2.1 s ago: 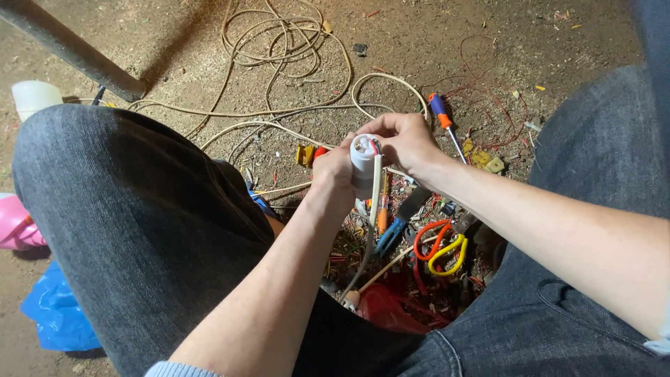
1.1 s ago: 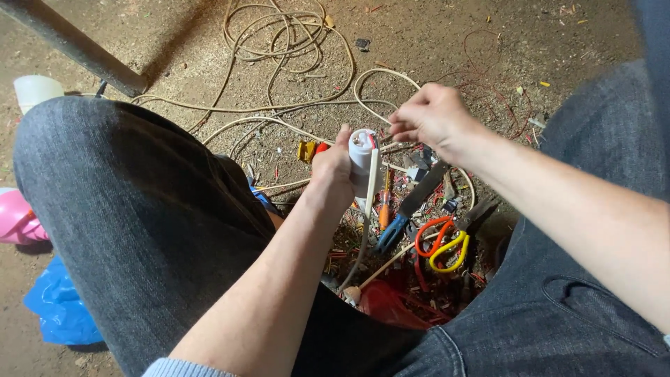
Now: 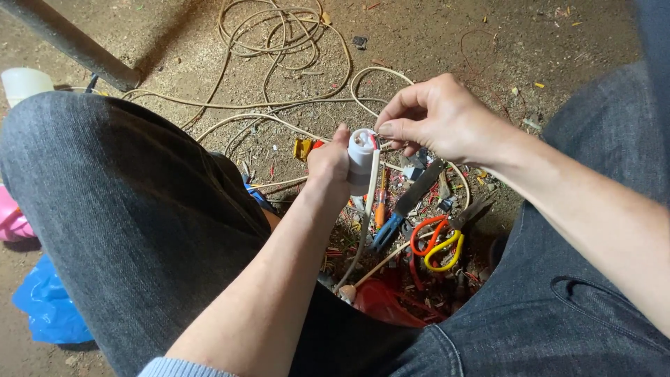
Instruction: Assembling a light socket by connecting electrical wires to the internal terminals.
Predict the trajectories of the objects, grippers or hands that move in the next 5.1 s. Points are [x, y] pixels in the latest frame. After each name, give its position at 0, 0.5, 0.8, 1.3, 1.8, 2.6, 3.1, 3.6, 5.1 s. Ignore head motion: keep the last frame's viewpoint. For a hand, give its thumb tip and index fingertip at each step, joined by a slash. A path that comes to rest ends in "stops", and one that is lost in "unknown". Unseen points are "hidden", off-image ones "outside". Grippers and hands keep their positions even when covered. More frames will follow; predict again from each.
left hand: [343, 125]/[353, 145] [348, 129]/[352, 146] [349, 129]/[352, 145] [345, 126]/[346, 141] [332, 127]/[338, 139] [342, 128]/[347, 143] [336, 130]/[344, 142] [323, 133]/[323, 137] [316, 134]/[308, 135]
right hand: [386, 131]/[383, 128] [386, 133]/[385, 129] [388, 134]/[385, 132] [389, 136]/[387, 140] [387, 132]/[383, 138] [389, 125]/[391, 127] [389, 129]/[392, 132] [384, 134]/[389, 142] [372, 130]/[382, 163]

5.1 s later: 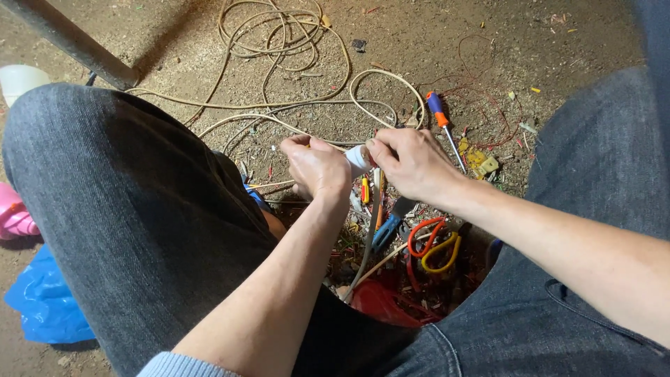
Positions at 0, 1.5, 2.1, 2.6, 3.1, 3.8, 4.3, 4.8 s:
left hand: [316, 139]/[308, 139] [341, 156]/[353, 151] [341, 155]/[349, 159] [341, 155]/[348, 163] [334, 155]/[345, 153] [341, 156]/[354, 152] stops
right hand: [373, 136]/[382, 168] [384, 101]/[393, 169] [384, 130]/[379, 136] [381, 145]/[373, 145] [385, 142]/[382, 157] [391, 124]/[401, 151] [389, 151]/[385, 151] [386, 138]/[380, 139]

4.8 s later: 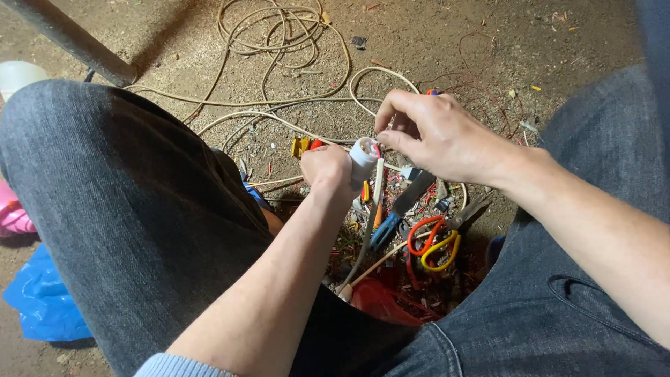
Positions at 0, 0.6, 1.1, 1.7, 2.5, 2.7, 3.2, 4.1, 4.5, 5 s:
left hand: [339, 154]/[353, 149] [338, 151]/[351, 146] [336, 152]/[348, 149] [333, 153]/[341, 150] [331, 147]/[339, 143] [330, 148]/[337, 144] stops

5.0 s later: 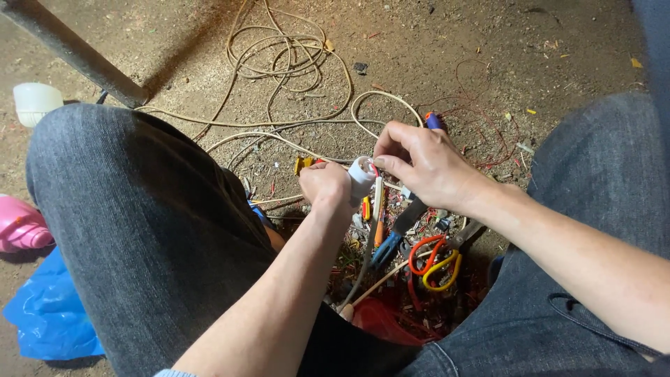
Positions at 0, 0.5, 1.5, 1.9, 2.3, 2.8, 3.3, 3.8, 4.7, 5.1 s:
white light socket with bulb: [361, 177] [362, 175] [367, 174] [369, 172] [377, 166] [376, 181] [368, 159] [362, 177] [362, 169] [365, 170]
white electrical cable with stripped wires: [371, 244] [374, 242] [383, 240] [386, 239] [393, 234] [396, 232] [394, 231] [384, 239] stops
left hand: [332, 169]/[338, 166] [333, 167]/[337, 164] [332, 165]/[333, 160] [334, 161]/[332, 156] [342, 157]/[335, 147] [373, 169]/[371, 177] [356, 141]/[325, 133] [340, 159]/[317, 174] [342, 154]/[312, 161] [343, 155]/[313, 159]
right hand: [381, 159]/[377, 159] [384, 157]/[377, 159] [393, 159]/[392, 159] [395, 159]/[393, 162] [403, 151]/[404, 157] [401, 156]/[399, 159] [399, 156]/[405, 168] [393, 167]/[395, 165] [395, 164]/[395, 167] [398, 165]/[397, 170]

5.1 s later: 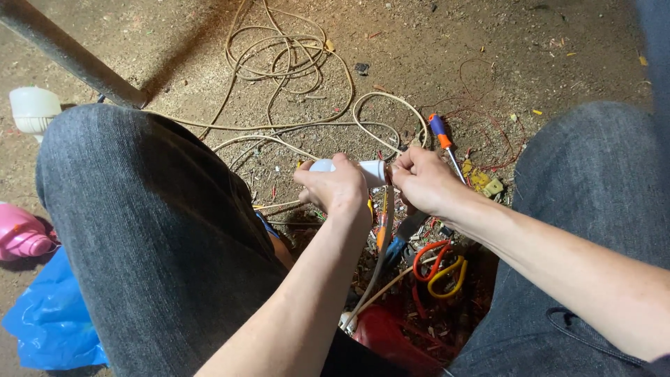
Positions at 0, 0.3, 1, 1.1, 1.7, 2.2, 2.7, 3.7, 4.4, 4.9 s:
white light socket with bulb: [364, 174] [366, 175] [364, 174] [363, 174] [359, 174] [362, 178] [361, 177] [340, 163] [341, 170] [348, 162]
white electrical cable with stripped wires: [385, 243] [386, 243] [383, 245] [382, 245] [379, 245] [379, 245] [379, 244] [344, 241] [347, 249] [375, 242]
left hand: [342, 159]/[312, 163] [343, 160]/[314, 163] [343, 158]/[316, 166] [341, 160]/[315, 167] [336, 158]/[315, 170] [342, 159]/[318, 167] [346, 163]/[326, 173] [330, 141]/[333, 151] stops
right hand: [398, 169]/[397, 174] [394, 174]/[396, 180] [398, 166]/[393, 178] [394, 167]/[391, 181] [394, 161]/[383, 175] [392, 170]/[391, 187] [390, 158]/[392, 186] [359, 177]/[365, 154] [347, 181]/[369, 166] [366, 171]/[365, 147]

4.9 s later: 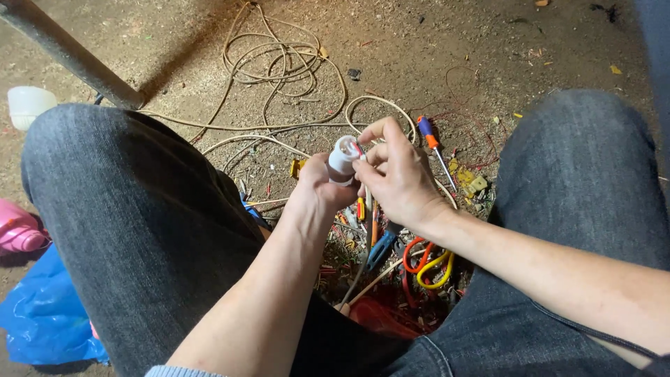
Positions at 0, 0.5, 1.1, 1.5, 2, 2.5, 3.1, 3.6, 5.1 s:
white light socket with bulb: [343, 159] [349, 155] [347, 158] [350, 163] [348, 164] [346, 163] [381, 154] [389, 173] [391, 184]
white electrical cable with stripped wires: [368, 230] [374, 222] [374, 224] [378, 226] [378, 228] [379, 228] [391, 216] [402, 228] [398, 249]
left hand: [327, 141]/[329, 152] [343, 152]/[342, 162] [347, 156]/[341, 165] [349, 158]/[340, 166] [350, 157]/[338, 164] [353, 154]/[336, 159] [353, 139]/[344, 133] [378, 164]/[384, 156] [388, 176]/[388, 171]
right hand: [361, 163]/[360, 140] [360, 151]/[354, 139] [354, 147]/[349, 141] [360, 150]/[355, 150] [360, 152]/[358, 156] [358, 152]/[361, 159] [384, 138]/[384, 141] [392, 157]/[388, 156] [389, 180]/[379, 182]

